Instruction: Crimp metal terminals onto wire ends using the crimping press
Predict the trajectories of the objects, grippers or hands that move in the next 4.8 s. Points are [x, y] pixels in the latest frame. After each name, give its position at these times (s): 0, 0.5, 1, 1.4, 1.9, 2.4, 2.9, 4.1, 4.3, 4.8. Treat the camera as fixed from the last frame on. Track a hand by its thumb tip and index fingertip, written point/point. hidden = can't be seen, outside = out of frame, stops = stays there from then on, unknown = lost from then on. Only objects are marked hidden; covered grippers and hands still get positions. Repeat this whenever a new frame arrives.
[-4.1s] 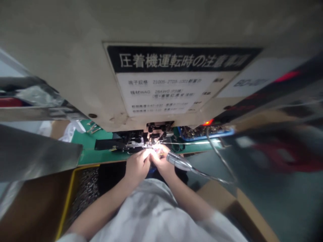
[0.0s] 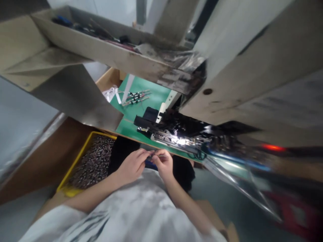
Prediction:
short black multi-wire cable: [153, 154] [173, 155] [179, 149] [181, 149] [182, 146] stops
left hand: [144, 161]/[154, 153] [172, 156]/[177, 156] [177, 152]/[177, 156] [181, 155]/[182, 157] [179, 151]/[182, 150] [180, 150]/[182, 150] [179, 149]/[181, 148] [178, 150]/[180, 151] stops
right hand: [153, 157]/[156, 157] [170, 156]/[172, 158] [181, 152]/[179, 153] [184, 150]/[182, 152] [184, 149]/[184, 145] stops

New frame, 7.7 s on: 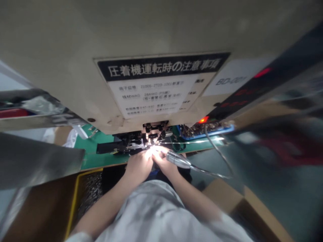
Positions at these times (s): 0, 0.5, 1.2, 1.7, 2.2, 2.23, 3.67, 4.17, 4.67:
left hand: [150, 155]/[154, 155] [152, 157]/[157, 156] [154, 157]/[158, 156] [153, 155]/[159, 149] [151, 154]/[154, 157] [152, 155]/[155, 158] [122, 176]/[126, 173] [104, 138]/[108, 135] [101, 127]/[99, 126]
right hand: [152, 153]/[151, 148] [153, 155]/[154, 155] [156, 154]/[154, 151] [155, 153]/[153, 148] [156, 154]/[154, 151] [156, 155]/[155, 153] unknown

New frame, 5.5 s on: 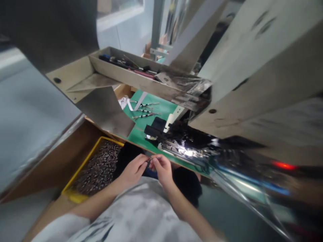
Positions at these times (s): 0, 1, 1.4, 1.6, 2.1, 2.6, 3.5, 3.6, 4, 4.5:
short black multi-wire cable: [150, 160] [187, 160] [188, 159] [189, 159] [190, 159] [190, 158] stops
left hand: [147, 162]/[153, 162] [187, 163]/[188, 166] [186, 164]/[186, 165] [186, 164]/[187, 165] [187, 163]/[188, 163] [187, 162]/[188, 162] [186, 161]/[187, 161] [186, 160]/[187, 161] [186, 159]/[188, 159] [185, 161]/[186, 162]
right hand: [154, 158]/[152, 157] [191, 160]/[190, 159] [191, 161]/[190, 157] [193, 161]/[191, 155] [193, 160]/[192, 155] [191, 161]/[192, 155] [189, 160]/[190, 155] [189, 160]/[190, 155] [190, 159]/[190, 154] [191, 159]/[191, 158]

